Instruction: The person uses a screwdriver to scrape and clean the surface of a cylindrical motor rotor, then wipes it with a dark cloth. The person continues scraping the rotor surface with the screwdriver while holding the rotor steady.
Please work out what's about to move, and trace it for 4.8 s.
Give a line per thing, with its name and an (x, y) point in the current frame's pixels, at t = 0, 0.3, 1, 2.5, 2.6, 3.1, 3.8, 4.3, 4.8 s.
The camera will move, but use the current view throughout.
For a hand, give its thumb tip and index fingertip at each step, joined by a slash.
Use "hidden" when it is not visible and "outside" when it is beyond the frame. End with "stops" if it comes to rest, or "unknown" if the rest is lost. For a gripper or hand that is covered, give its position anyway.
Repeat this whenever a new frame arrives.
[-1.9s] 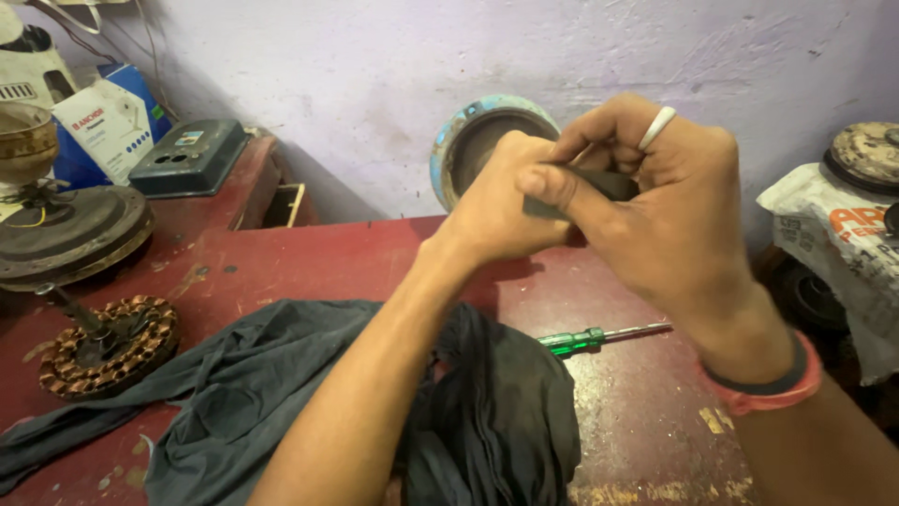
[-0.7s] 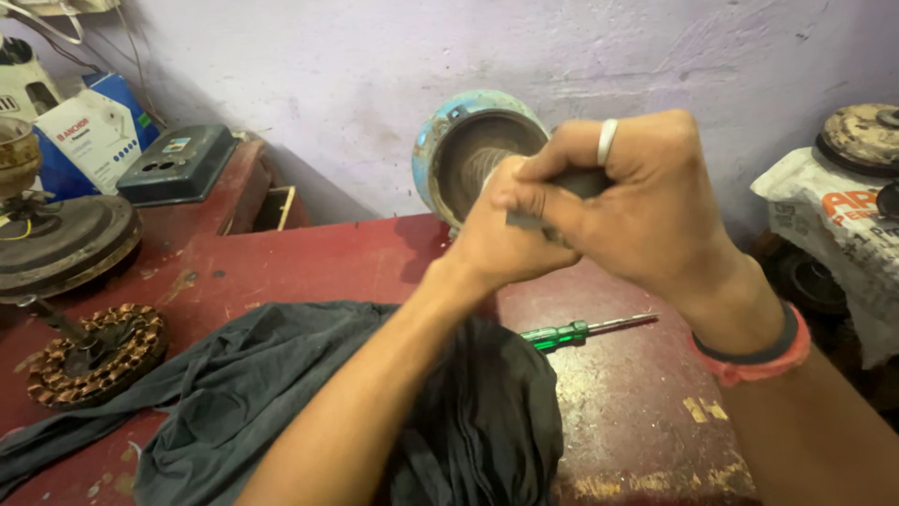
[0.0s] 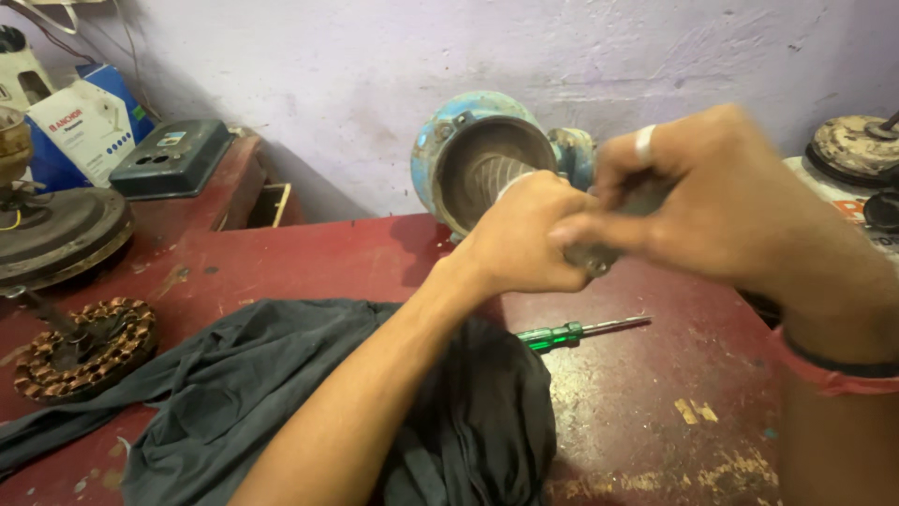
blue pump housing with rotor and shaft: (492, 157) (499, 167) (505, 205) (505, 212) (507, 212) (510, 218) (511, 211) (513, 205) (505, 216)
green-handled screwdriver: (572, 333) (572, 333) hidden (630, 229) (646, 217) (699, 254) (695, 268) (689, 297) (622, 345)
dark strip of sandpaper: (639, 201) (630, 252) (618, 315) (685, 305) (657, 302) (643, 304) (642, 289) (587, 316) (587, 316)
left hand: (592, 264)/(575, 237) (607, 279)/(603, 271) (579, 402)/(590, 376) (487, 246)/(481, 258) (490, 241)/(492, 254) (523, 241)/(543, 252) (509, 243)/(542, 266) (503, 227)/(542, 249) (497, 232)/(534, 261)
right hand: (571, 241)/(602, 211) (611, 233)/(622, 218) (614, 339)/(620, 321) (686, 258)/(668, 267) (681, 271)/(656, 262) (661, 259)/(648, 263) (649, 251)/(630, 253) (631, 259)/(622, 259) (552, 319)/(560, 300)

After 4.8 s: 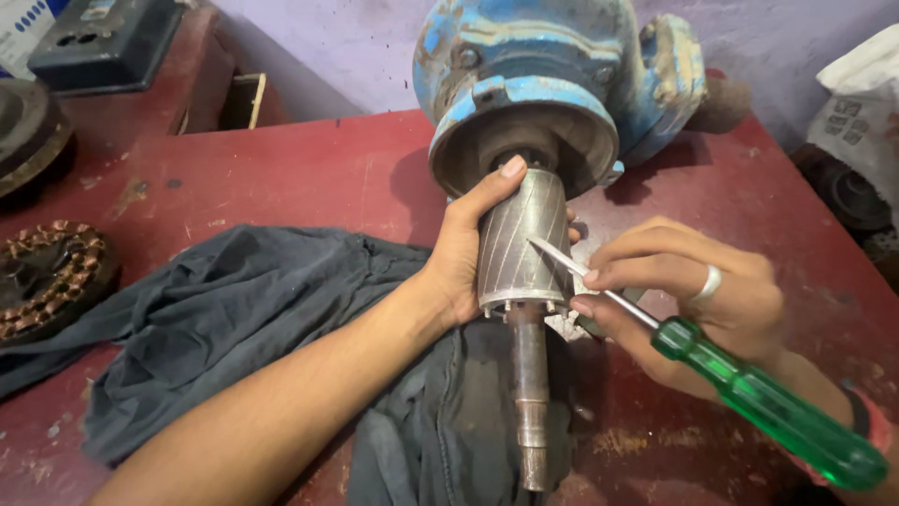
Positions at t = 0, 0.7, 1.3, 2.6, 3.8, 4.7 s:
green-handled screwdriver: (678, 339) (713, 337) (709, 328) (705, 326) (691, 336) (704, 308)
left hand: (510, 159)/(559, 200) (504, 153)/(552, 199) (501, 152)/(552, 199) (505, 160)/(545, 205) (533, 174)/(555, 201) (522, 176)/(551, 198)
right hand: (581, 297)/(596, 275) (583, 302)/(603, 292) (593, 284)/(583, 267) (586, 268)/(592, 264) (574, 271)/(583, 270) (584, 257)/(587, 252)

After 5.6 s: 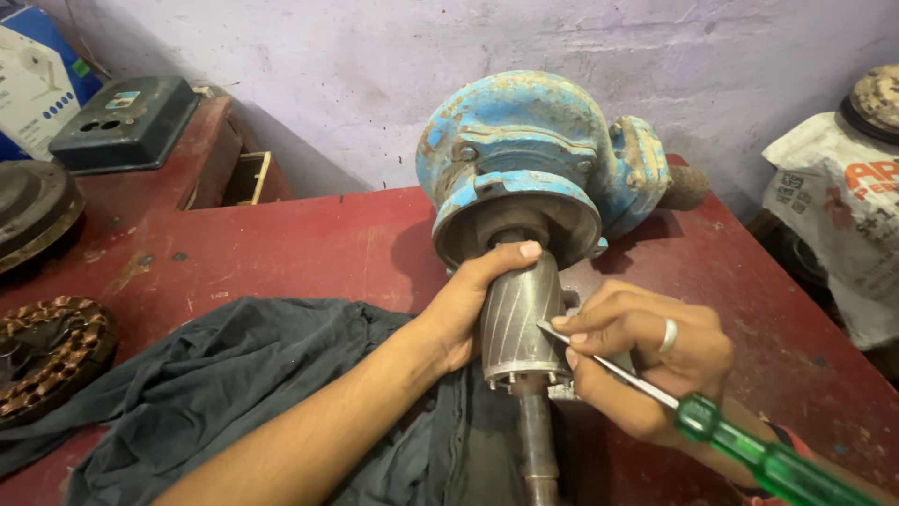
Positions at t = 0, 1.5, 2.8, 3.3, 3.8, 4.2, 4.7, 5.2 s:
green-handled screwdriver: (698, 416) (685, 393) (647, 370) (643, 352) (650, 374) (646, 364) (658, 379) (647, 404)
left hand: (532, 245)/(546, 265) (522, 245)/(547, 268) (517, 236)/(547, 269) (515, 237)/(548, 267) (516, 235)/(549, 265) (507, 235)/(544, 255) (521, 234)/(547, 261) (514, 231)/(542, 262)
right hand: (582, 346)/(589, 343) (579, 325)/(590, 322) (565, 302)/(575, 291) (566, 288)/(577, 280) (563, 301)/(572, 289) (567, 300)/(578, 290) (569, 307)/(581, 299) (564, 313)/(579, 304)

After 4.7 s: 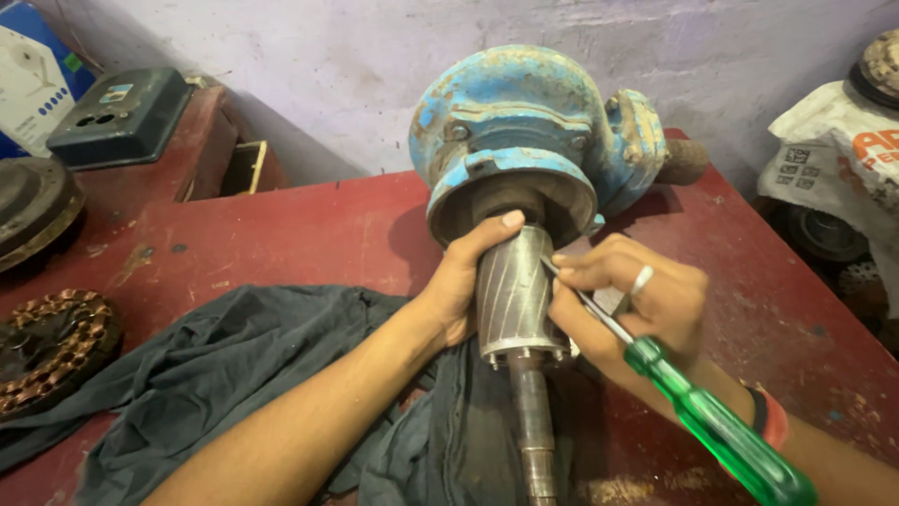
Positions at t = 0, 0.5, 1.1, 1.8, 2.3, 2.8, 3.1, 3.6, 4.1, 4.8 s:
green-handled screwdriver: (645, 356) (634, 381) (629, 373) (626, 370) (663, 384) (675, 386) (680, 395) (676, 384) (678, 408) (683, 415)
left hand: (509, 217)/(538, 244) (502, 215)/(533, 245) (502, 218)/(534, 247) (504, 218)/(536, 246) (508, 216)/(537, 249) (507, 214)/(541, 250) (509, 214)/(542, 248) (527, 222)/(541, 250) stops
right hand: (556, 287)/(568, 279) (552, 294)/(566, 285) (549, 295)/(563, 285) (545, 290)/(558, 281) (559, 323)/(563, 319) (561, 334)/(561, 322) (562, 340)/(560, 329) (563, 333)/(564, 326) (559, 353)/(560, 347) (564, 352)/(568, 337)

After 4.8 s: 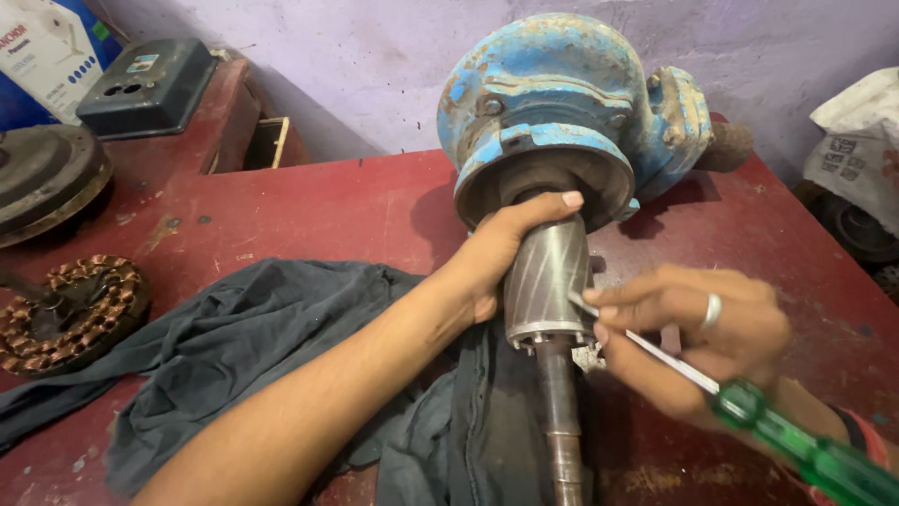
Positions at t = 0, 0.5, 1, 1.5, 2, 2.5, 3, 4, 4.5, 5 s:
green-handled screwdriver: (739, 403) (740, 394) (730, 417) (738, 433) (738, 420) (740, 397) (734, 379) (738, 384) (738, 375) (731, 379)
left hand: (570, 196)/(580, 228) (562, 193)/(581, 228) (552, 188)/(578, 224) stops
right hand: (605, 333)/(611, 316) (604, 314)/(617, 309) (599, 332)/(607, 329) (608, 345)/(616, 336) (605, 333)/(616, 332) (611, 318)/(620, 311) (605, 309)/(610, 306) (610, 310)/(616, 306) stops

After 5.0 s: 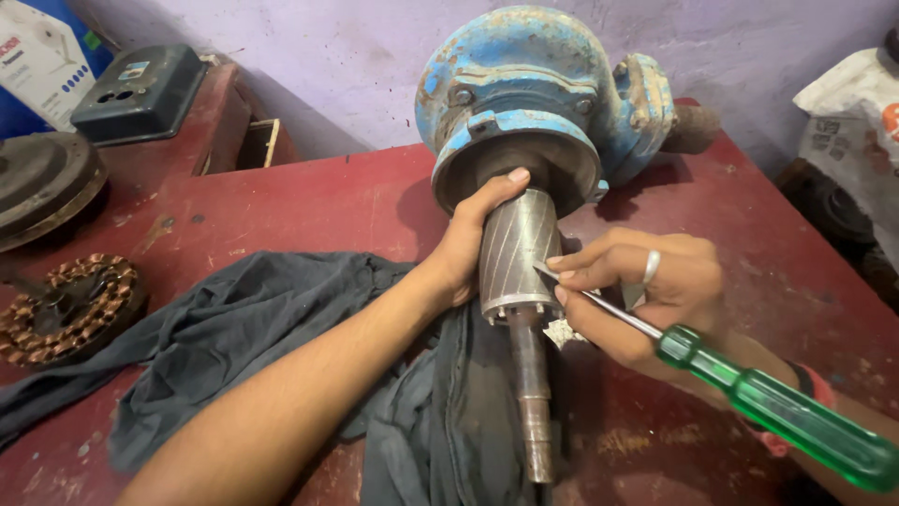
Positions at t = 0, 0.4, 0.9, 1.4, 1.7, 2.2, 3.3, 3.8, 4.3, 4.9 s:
green-handled screwdriver: (680, 346) (693, 322) (703, 328) (695, 327) (698, 307) (710, 340) (707, 350) (712, 319) (719, 303) (724, 301)
left hand: (517, 174)/(544, 218) (494, 227)/(478, 215) (541, 317)/(500, 175) (536, 316)/(509, 181) (540, 317)/(516, 178) (578, 309)/(472, 186) (568, 309)/(474, 181) (568, 318)/(485, 192) stops
right hand: (568, 294)/(573, 281) (585, 292)/(584, 282) (592, 271)/(598, 262) (582, 279)/(585, 259) (583, 268)/(585, 262) (585, 287)/(587, 280) (579, 289)/(593, 287) (589, 276)/(593, 275) (584, 278)/(584, 278) (590, 275)/(594, 278)

